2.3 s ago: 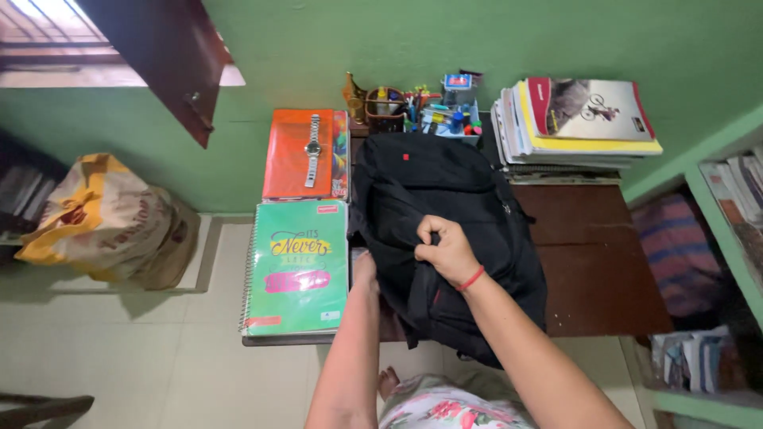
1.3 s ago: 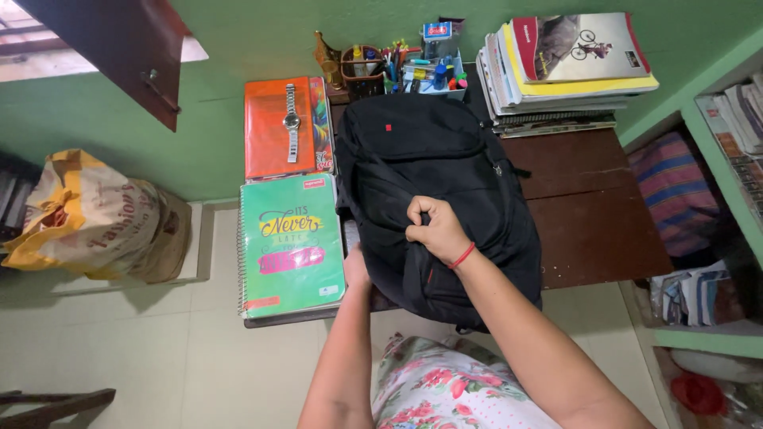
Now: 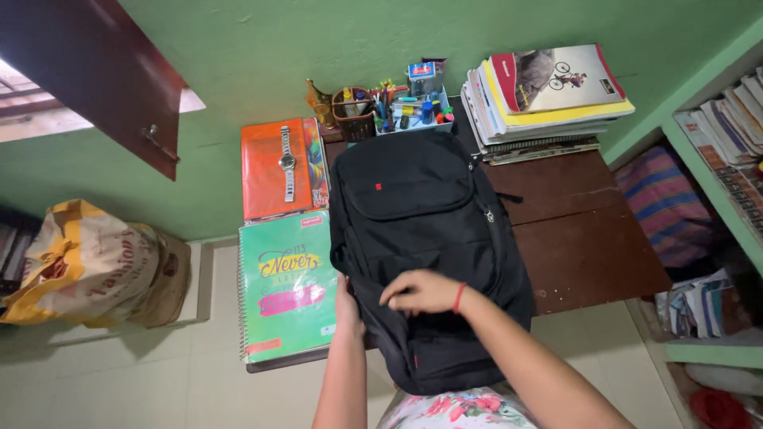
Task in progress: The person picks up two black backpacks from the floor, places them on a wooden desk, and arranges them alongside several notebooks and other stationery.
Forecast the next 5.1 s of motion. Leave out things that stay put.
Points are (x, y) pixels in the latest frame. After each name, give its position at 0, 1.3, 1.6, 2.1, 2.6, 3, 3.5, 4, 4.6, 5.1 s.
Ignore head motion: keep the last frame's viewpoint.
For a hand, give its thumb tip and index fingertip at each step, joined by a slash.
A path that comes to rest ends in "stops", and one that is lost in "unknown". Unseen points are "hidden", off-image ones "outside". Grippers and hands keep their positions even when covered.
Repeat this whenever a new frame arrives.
large black backpack with red tag: (427, 260) (420, 281) (416, 283) (412, 276) (409, 272) (404, 276) (396, 273) (406, 316) (416, 352) (416, 352)
left hand: (342, 274)/(360, 265) (357, 285)/(346, 266) (319, 273)/(343, 267) (357, 278)/(342, 263) (356, 288)/(338, 269) (348, 304)/(348, 292) (336, 310)/(341, 293) (339, 332)/(338, 313) (386, 342)/(355, 316) (386, 348)/(357, 320)
right hand: (393, 301)/(385, 301) (476, 259)/(459, 268) (471, 258)/(485, 258) (470, 260)/(466, 260) (474, 268)/(464, 268) (468, 275)/(451, 281) (463, 272)/(443, 274) (466, 285)/(447, 282) (441, 311)/(462, 281) (439, 315)/(457, 285)

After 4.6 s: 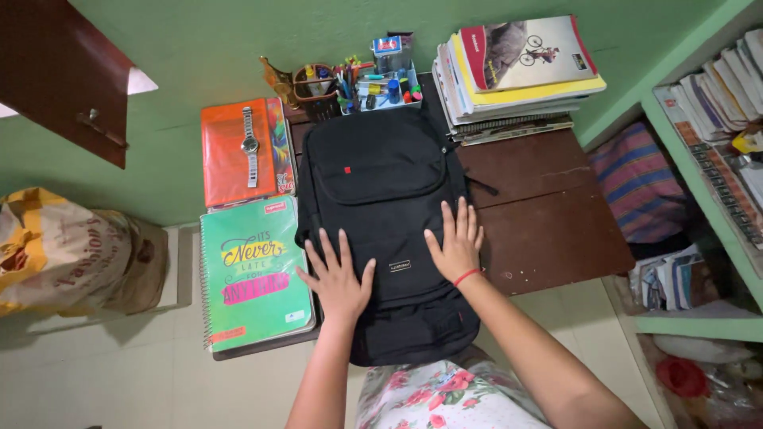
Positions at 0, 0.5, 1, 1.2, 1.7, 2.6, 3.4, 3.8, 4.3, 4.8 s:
large black backpack with red tag: (387, 236) (387, 236) (387, 236) (387, 236) (337, 226) (349, 217) (364, 200) (351, 213) (353, 203) (353, 203)
left hand: (369, 260)/(335, 232) (369, 269)/(340, 240) (367, 244)/(339, 226) (391, 227)/(380, 201) (412, 184)/(388, 174) (387, 169)/(382, 177) (383, 162)/(375, 170) (403, 175)/(395, 176) (338, 205)/(308, 186) (320, 216)/(285, 200)
right hand: (427, 232)/(450, 201) (425, 238)/(445, 206) (430, 227)/(447, 202) (432, 217)/(442, 203) (416, 199)/(417, 190) (406, 195)/(405, 196) (411, 170)/(396, 179) (406, 166)/(399, 172) (360, 187)/(369, 153) (390, 187)/(395, 161)

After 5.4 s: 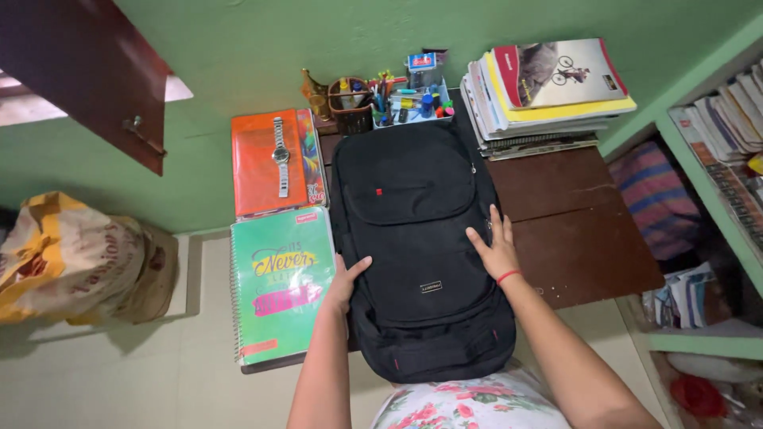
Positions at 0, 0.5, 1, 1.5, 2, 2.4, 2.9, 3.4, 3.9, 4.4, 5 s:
large black backpack with red tag: (420, 250) (425, 252) (423, 237) (430, 216) stops
green spiral notebook: (283, 284) (283, 284) (283, 284) (283, 284) (303, 253) (297, 253) (295, 250) (295, 240) (300, 235) (297, 227) (314, 257)
left hand: (369, 260)/(341, 250) (370, 265)/(359, 242) (373, 250)/(327, 230) (326, 271)/(301, 249) (289, 305)/(251, 298) (279, 296)/(260, 274) (280, 296)/(260, 272) (282, 289)/(260, 267) (290, 274)/(264, 254) (281, 267)/(255, 249) (286, 237)/(271, 233)
right hand: (469, 231)/(496, 203) (476, 232)/(498, 206) (471, 224)/(502, 201) (403, 259)/(418, 222) (357, 307)/(350, 273) (359, 311)/(351, 277) (360, 310)/(350, 275) (348, 289)/(341, 272) (350, 278)/(344, 266) (350, 298)/(337, 262) (316, 278)/(315, 244)

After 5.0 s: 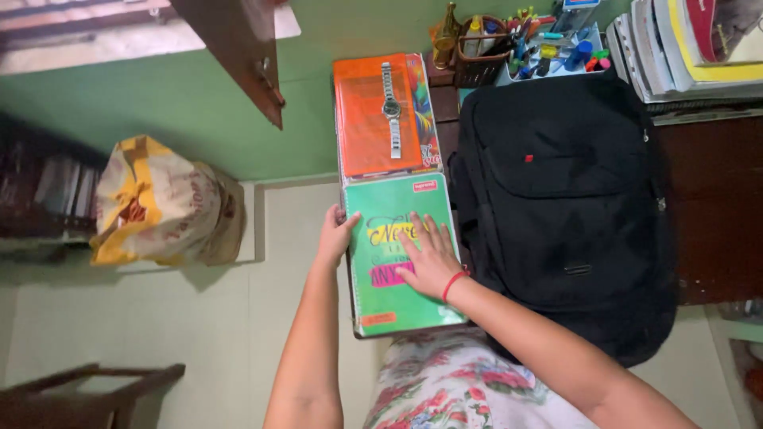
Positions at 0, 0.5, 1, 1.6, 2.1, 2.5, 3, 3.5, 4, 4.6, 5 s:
large black backpack with red tag: (563, 220) (563, 220) (563, 220) (559, 214) (616, 249) stops
green spiral notebook: (403, 253) (398, 264) (414, 267) (414, 267) (414, 267) (414, 267) (414, 267) (414, 267) hidden hidden hidden
left hand: (357, 213)/(337, 203) (354, 205)/(326, 192) (459, 203)/(419, 167) (498, 226)/(457, 168) (523, 249)/(516, 201) (522, 266)/(516, 215) (531, 314)/(530, 268) outside/(703, 406) outside outside outside
right hand: (399, 274)/(400, 233) (399, 253)/(412, 212) (583, 199)/(654, 188) (592, 233)/(627, 238) (558, 233)/(601, 221) (546, 245)/(580, 220) (545, 317)/(577, 289) outside outside outside outside

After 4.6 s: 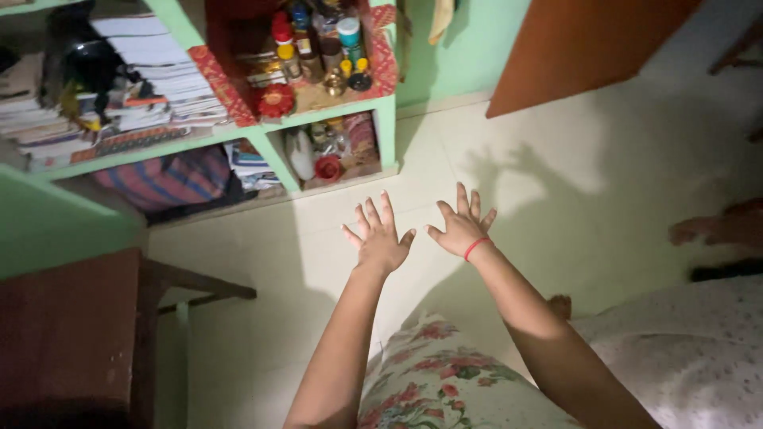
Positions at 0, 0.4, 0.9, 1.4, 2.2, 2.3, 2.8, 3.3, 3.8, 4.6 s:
left hand: (416, 232)/(381, 192) (420, 216)/(384, 180) (399, 251)/(369, 211) (443, 369)/(438, 310) outside outside outside outside outside outside
right hand: (428, 231)/(440, 204) (433, 216)/(443, 189) (411, 255)/(426, 228) (465, 377)/(496, 358) outside outside outside outside outside outside

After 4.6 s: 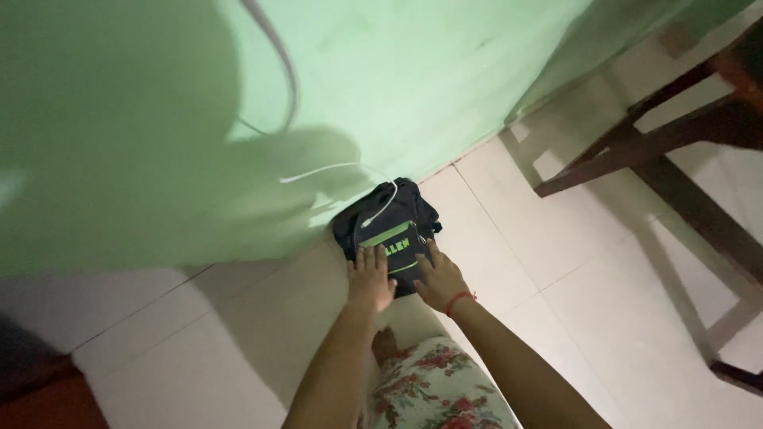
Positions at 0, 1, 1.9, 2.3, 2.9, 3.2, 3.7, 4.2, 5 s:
small black backpack with green ALLEN logo: (386, 235) (397, 246) (437, 295) (422, 322) (453, 354) outside outside outside outside
left hand: (394, 280)/(379, 245) (386, 235)/(386, 231) (435, 396)/(423, 377) (409, 364)/(395, 347) outside outside outside outside unknown
right hand: (417, 284)/(419, 254) (421, 264)/(431, 240) (440, 344)/(448, 340) (439, 402)/(441, 398) outside outside outside outside outside

